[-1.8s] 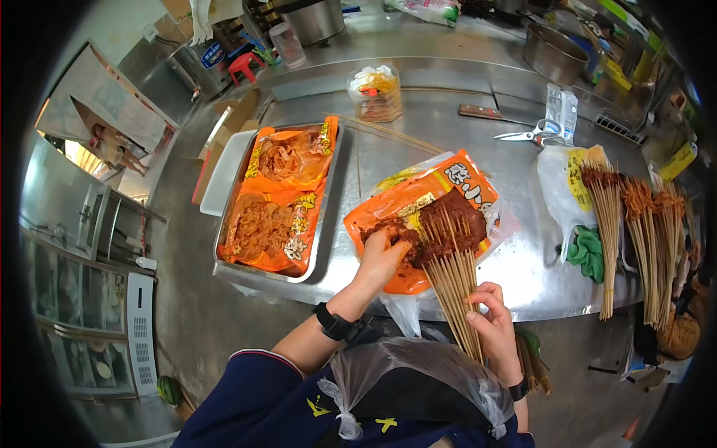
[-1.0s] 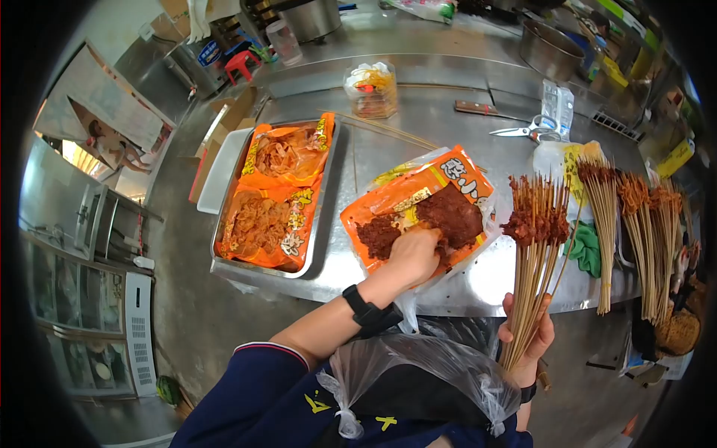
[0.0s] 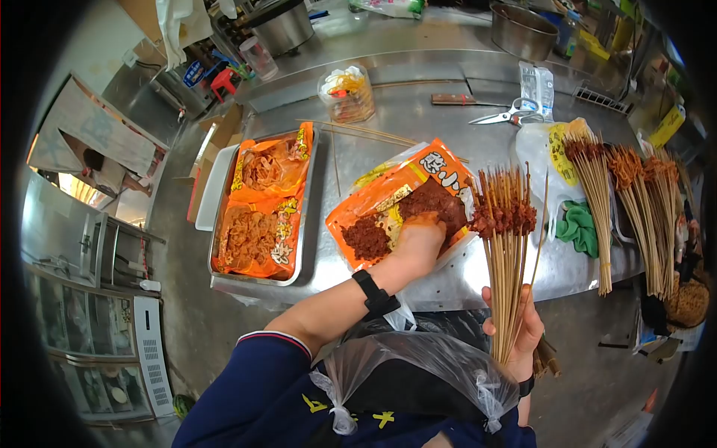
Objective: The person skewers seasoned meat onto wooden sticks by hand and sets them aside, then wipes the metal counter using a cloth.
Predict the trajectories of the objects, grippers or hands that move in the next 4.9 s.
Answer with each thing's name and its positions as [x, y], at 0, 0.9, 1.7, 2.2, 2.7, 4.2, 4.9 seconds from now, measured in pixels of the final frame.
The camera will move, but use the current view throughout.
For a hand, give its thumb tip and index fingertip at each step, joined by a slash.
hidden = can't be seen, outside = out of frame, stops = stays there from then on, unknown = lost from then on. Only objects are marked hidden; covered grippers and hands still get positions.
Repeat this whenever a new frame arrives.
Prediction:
bundle of wooden meat skewers: [506, 260] [435, 263] stops
small clump of red seasoned meat pieces: [365, 237] [366, 216] [369, 205] [374, 207] [376, 223] [378, 232] [379, 231]
left hand: [435, 238]/[434, 232] [367, 213]/[371, 193] [363, 197]/[371, 187] [369, 202]/[376, 191] [383, 224]/[390, 211] [394, 231]/[397, 232] [393, 234]/[403, 224]
right hand: [531, 303]/[523, 290] [447, 295]/[445, 279] [442, 301]/[435, 288] [442, 302]/[434, 290] [448, 299]/[439, 287] [449, 306]/[443, 294] [489, 320]/[493, 293]

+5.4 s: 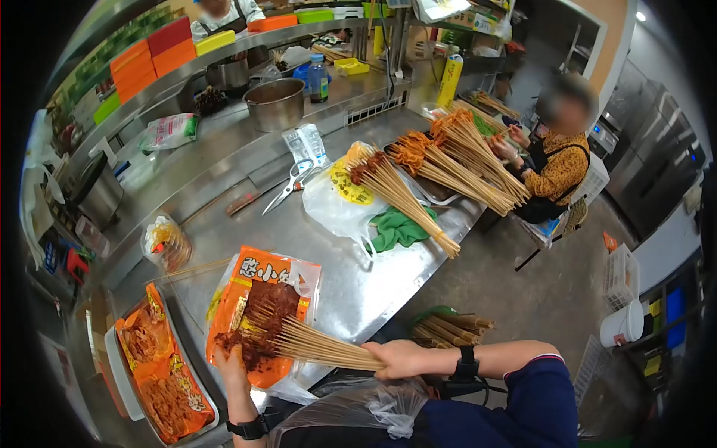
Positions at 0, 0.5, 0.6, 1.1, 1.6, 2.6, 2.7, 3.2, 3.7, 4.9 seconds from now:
bundle of wooden meat skewers: [314, 345] [306, 318] [305, 312] [308, 298] [307, 311] [240, 308] [227, 304] [230, 350] [228, 319] [224, 306]
small clump of red seasoned meat pieces: [237, 345] [228, 347] [230, 347] [231, 332] [233, 341] [231, 351] stops
left hand: [237, 342]/[229, 329] [217, 338]/[214, 330] [220, 336]/[218, 327] [234, 338]/[232, 322] [255, 351]/[250, 347] [249, 363]/[247, 362] [253, 362]/[246, 357] stops
right hand: [381, 371]/[367, 347] [372, 348]/[373, 335] [371, 347]/[371, 335] [362, 349]/[360, 347] [371, 337]/[369, 326] [197, 269]/[201, 268] [169, 231]/[164, 238] [136, 303]/[126, 291] [94, 268]/[100, 259] [98, 242]/[112, 250]

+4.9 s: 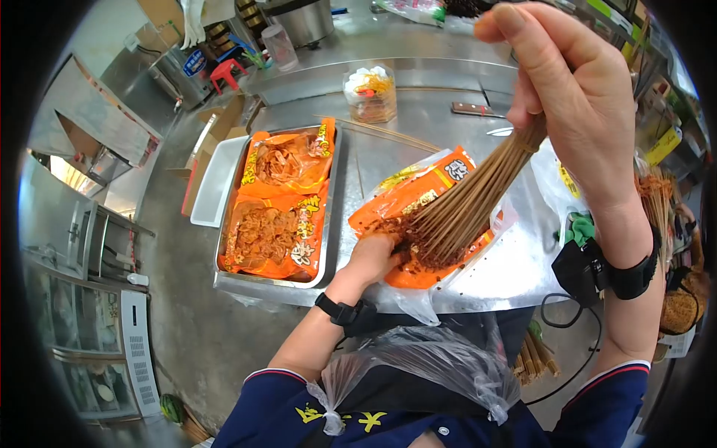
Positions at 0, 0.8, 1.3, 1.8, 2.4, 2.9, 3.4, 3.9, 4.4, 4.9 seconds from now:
bundle of wooden meat skewers: [476, 196] [440, 196] [483, 208] [537, 227] [606, 211] [587, 199] [593, 203] [589, 205] [585, 211] [585, 211]
left hand: [402, 254]/[396, 243] [397, 256]/[394, 245] [408, 255]/[407, 239] [408, 253]/[411, 238] [408, 255]/[411, 239] [401, 256]/[407, 241] [401, 255]/[408, 240] [406, 248]/[412, 237] [400, 240]/[408, 229] [432, 254]/[435, 242]
right hand: [505, 18]/[489, 42] [384, 35]/[397, 49] [580, 151]/[566, 99] [603, 246]/[609, 246] [607, 269]/[614, 262] [589, 248]/[598, 232] [597, 248]/[602, 234] [588, 252]/[598, 239] [524, 264]/[525, 256] [526, 263]/[527, 257]

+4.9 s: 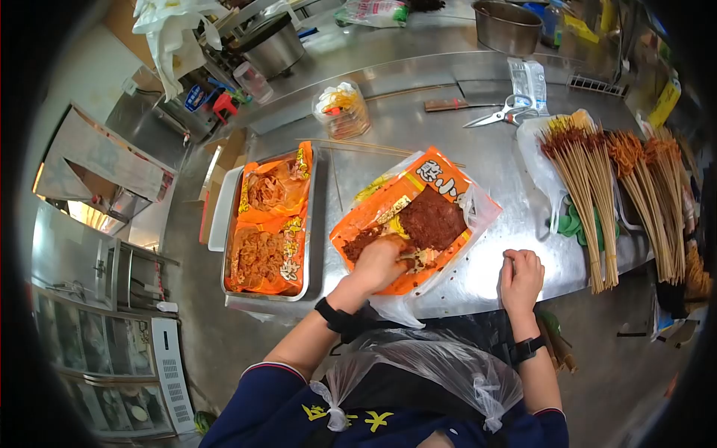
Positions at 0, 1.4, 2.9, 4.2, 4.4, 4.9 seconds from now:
left hand: [405, 260]/[408, 248] [434, 275]/[436, 269] [413, 244]/[395, 224] [402, 257]/[406, 234] [403, 268]/[405, 250] [407, 263]/[409, 256]

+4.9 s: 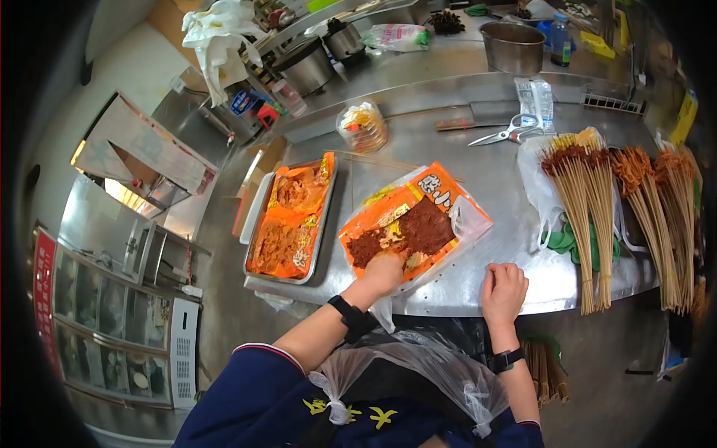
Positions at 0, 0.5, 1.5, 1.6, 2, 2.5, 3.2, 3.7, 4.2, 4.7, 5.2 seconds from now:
left hand: [397, 262]/[401, 256] [383, 249]/[384, 244] [383, 245]/[383, 242] [374, 245]/[375, 244] [361, 233]/[360, 231] [361, 239]/[369, 235] [354, 235]/[356, 229] [364, 230]/[372, 225] [368, 236]/[372, 227] [379, 250]/[376, 245] [366, 227]/[367, 223]

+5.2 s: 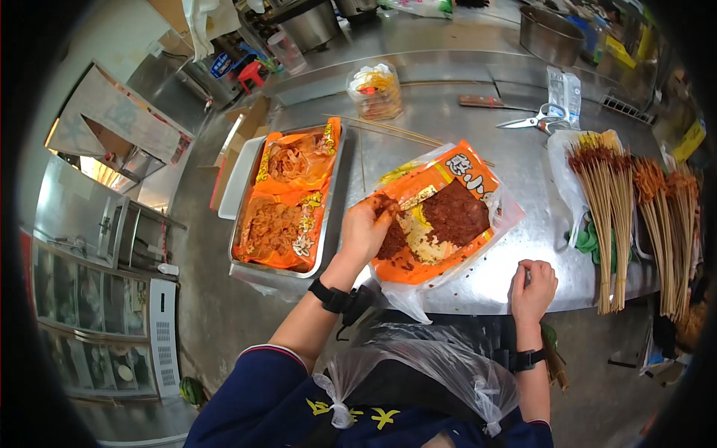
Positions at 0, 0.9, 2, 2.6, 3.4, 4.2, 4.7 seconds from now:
left hand: [393, 212]/[392, 208] [403, 237]/[402, 221] [395, 216]/[398, 208] [406, 236]/[407, 225] [408, 253]/[412, 244] [420, 261]/[428, 245] [427, 263]/[429, 254]

